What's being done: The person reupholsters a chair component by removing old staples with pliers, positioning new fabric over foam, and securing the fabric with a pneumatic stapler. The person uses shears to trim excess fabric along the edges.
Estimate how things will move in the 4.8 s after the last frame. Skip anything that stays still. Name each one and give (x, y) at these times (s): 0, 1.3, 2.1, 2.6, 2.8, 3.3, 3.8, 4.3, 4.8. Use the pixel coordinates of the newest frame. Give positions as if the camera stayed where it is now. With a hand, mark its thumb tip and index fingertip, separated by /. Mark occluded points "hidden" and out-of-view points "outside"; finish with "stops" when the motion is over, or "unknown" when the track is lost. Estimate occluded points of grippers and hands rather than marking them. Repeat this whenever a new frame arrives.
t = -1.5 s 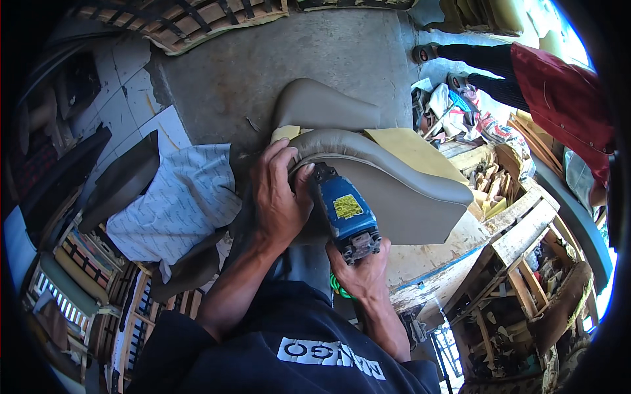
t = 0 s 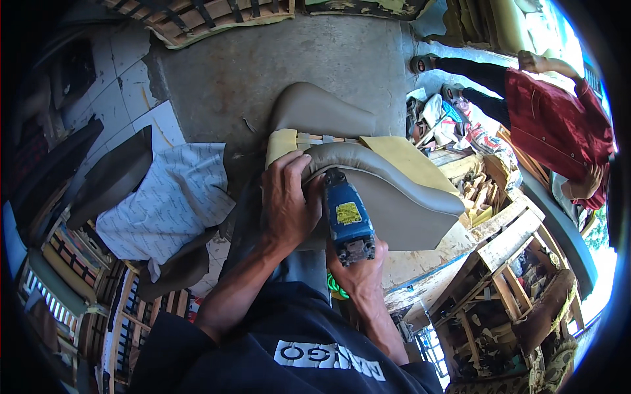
blue pneumatic staple gun: (348, 218) (331, 231) (319, 234) (318, 236) (314, 239) (312, 244) (316, 240) (364, 280) (396, 347)
chair seat with taupe vinyl armrests: (370, 195) (362, 202) (355, 199) (352, 198) (348, 199) (343, 197) (339, 198) (352, 201) (382, 211)
left hand: (317, 178)/(306, 158) (307, 201)/(299, 205) (300, 207)/(292, 210) (297, 215)/(289, 221) (297, 215)/(289, 221) (293, 230)/(286, 237) (303, 241)/(295, 246) (289, 229)/(278, 222) (386, 180)/(406, 158)
right hand: (331, 241)/(346, 217) (331, 255)/(342, 217) (326, 263)/(334, 217) (333, 266)/(335, 220) (333, 268)/(331, 222) (336, 270)/(330, 224) (339, 264)/(333, 223) (352, 290)/(363, 270) (371, 343)/(378, 340)

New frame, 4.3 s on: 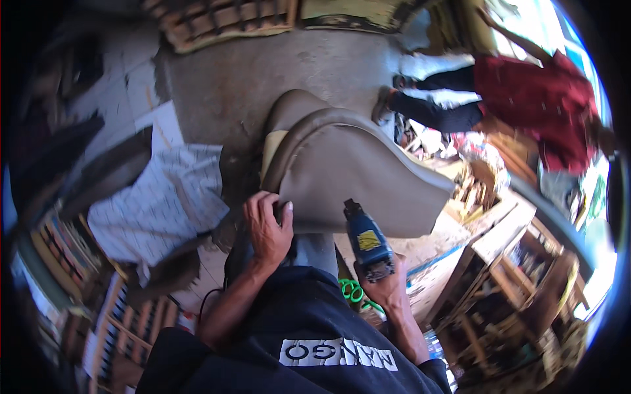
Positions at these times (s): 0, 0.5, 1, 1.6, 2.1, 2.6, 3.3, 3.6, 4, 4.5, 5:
blue pneumatic staple gun: (368, 241) (403, 335) (395, 320) (398, 313) stops
orange-handled shears: hidden hidden (337, 193) (337, 193) (313, 171) (334, 191) (447, 208) (442, 220) (443, 213) (446, 212) (444, 208)
chair seat with taupe vinyl armrests: (350, 175) (379, 188) (374, 176) (391, 120) (391, 61) (418, 126) (449, 155) (445, 159) (444, 161) (437, 157) (433, 154)
left hand: (290, 204)/(280, 195) (381, 157)/(398, 135) (399, 150)/(420, 132) (443, 97)/(448, 76) (468, 87)/(465, 69) (431, 92)/(446, 77) (443, 157)/(463, 144) (442, 170)/(452, 170) (440, 171)/(452, 170) (432, 172)/(448, 166) (431, 174)/(445, 167)
right hand: (355, 264)/(365, 242) (375, 337)/(382, 334) (380, 324)/(392, 321) (295, 255)/(293, 252) (311, 175)/(319, 177) (329, 186)/(326, 186) (435, 221)/(442, 218) (437, 234)/(445, 225) (437, 228)/(442, 222) (438, 226)/(439, 222) (437, 223)/(440, 223)

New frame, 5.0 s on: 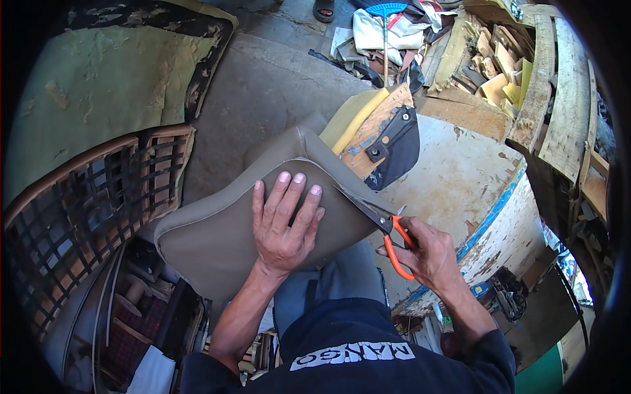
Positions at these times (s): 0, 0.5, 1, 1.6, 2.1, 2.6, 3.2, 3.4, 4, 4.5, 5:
orange-handled shears: (385, 224) (382, 223) (379, 220) (377, 214) (383, 199) (382, 183) (386, 153) (391, 144) (387, 145) (382, 148) (376, 156)
chair seat with taupe vinyl armrests: (270, 215) (269, 217) (262, 221) (258, 223) (253, 225) (255, 225) (250, 228) (251, 227) (247, 227) (252, 230) (251, 232)
left hand: (316, 211)/(318, 190) (319, 213)/(322, 192) (313, 200)/(290, 170) (307, 192)/(292, 167) (312, 191)/(295, 168) (314, 194)/(296, 172) (318, 196)/(290, 174) (319, 200)/(287, 181) (321, 211)/(290, 197) (317, 227)/(292, 211) (315, 233)/(296, 213)
right hand: (382, 253)/(406, 234) (378, 252)/(402, 231) (375, 251)/(396, 226) (370, 242)/(397, 222) (383, 228)/(398, 196) (394, 211)/(403, 174) (406, 173)/(405, 137) (411, 158)/(396, 120) (403, 151)/(376, 113) (393, 158)/(372, 120) (380, 177)/(369, 140)

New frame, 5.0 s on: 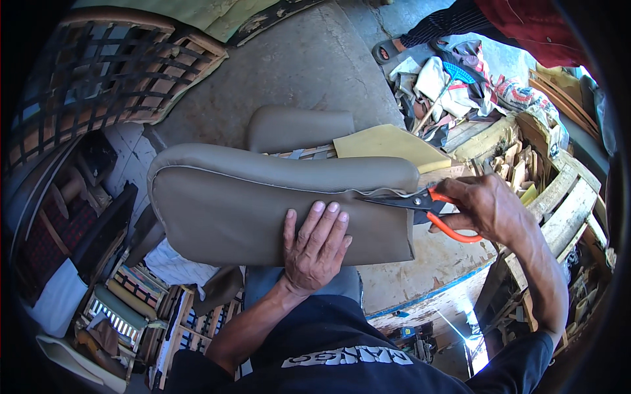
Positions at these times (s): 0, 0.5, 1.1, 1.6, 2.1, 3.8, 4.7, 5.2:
orange-handled shears: (421, 202) (410, 207) (404, 211) (395, 210) (384, 213) (346, 210) (325, 206) (315, 204)
chair seat with taupe vinyl armrests: (281, 208) (276, 207) (276, 205) (275, 203) (268, 204) (256, 202) (248, 202) (244, 202)
left hand: (346, 239)/(345, 215) (329, 225)/(320, 195) (325, 229)/(323, 204) (326, 228)/(319, 200) (298, 217)/(284, 186) (264, 209)/(241, 173) unknown
right hand: (441, 231)/(445, 199) (431, 233)/(436, 199) (422, 238)/(432, 202) (414, 238)/(419, 200) (401, 241)/(409, 206) (352, 240)/(372, 212) (326, 236)/(350, 206) (316, 236)/(340, 206)

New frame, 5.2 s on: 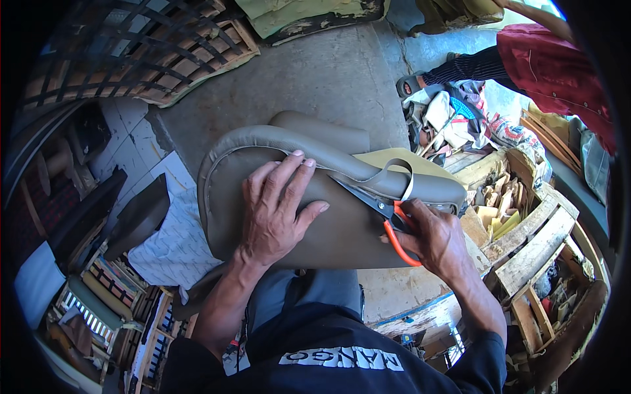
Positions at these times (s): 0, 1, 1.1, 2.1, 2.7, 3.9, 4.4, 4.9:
orange-handled shears: (385, 210) (370, 193) (369, 195) (343, 178) (331, 163) (324, 145) (311, 135) (319, 139)
chair seat with taupe vinyl armrests: (317, 202) (310, 196) (310, 197) (296, 198) hidden (298, 205) stops
left hand: (318, 206)/(311, 163) (306, 201)/(286, 169) (307, 203)/(287, 170) (122, 203)/(115, 187) unknown
right hand: (386, 237)/(406, 212) (373, 224)/(393, 195) (371, 222)/(391, 193) (352, 208)/(371, 177) (344, 190)/(358, 157) (347, 165)/(345, 130) (343, 148)/(328, 111) (348, 154)/(335, 117)

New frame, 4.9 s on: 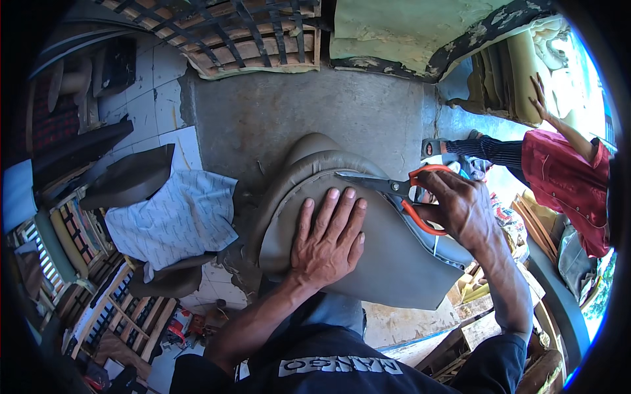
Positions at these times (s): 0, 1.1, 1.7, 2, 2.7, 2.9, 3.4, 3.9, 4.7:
orange-handled shears: (399, 188) (409, 200) (385, 286) (349, 316) (300, 309) (283, 297) (276, 294) (277, 294) (266, 275)
chair seat with taupe vinyl armrests: (352, 231) (349, 235) (363, 238) (356, 237) (351, 244) (354, 248) (350, 255) (347, 261) (346, 239)
left hand: (360, 236)/(363, 203) (143, 195)/(138, 178) (276, 193)/(266, 164) (252, 255)/(240, 245) (283, 262)/(284, 261) (285, 270)/(282, 265) (280, 270)/(278, 266) (266, 256)/(259, 264) (270, 240)/(265, 238)
right hand: (417, 209)/(421, 178) (418, 223)/(429, 198) (368, 297)/(387, 288) (332, 321)/(346, 315) (286, 319)/(294, 309) (269, 306)/(276, 296) (265, 303)/(271, 293) (266, 306)/(276, 293) (254, 289)/(262, 277)

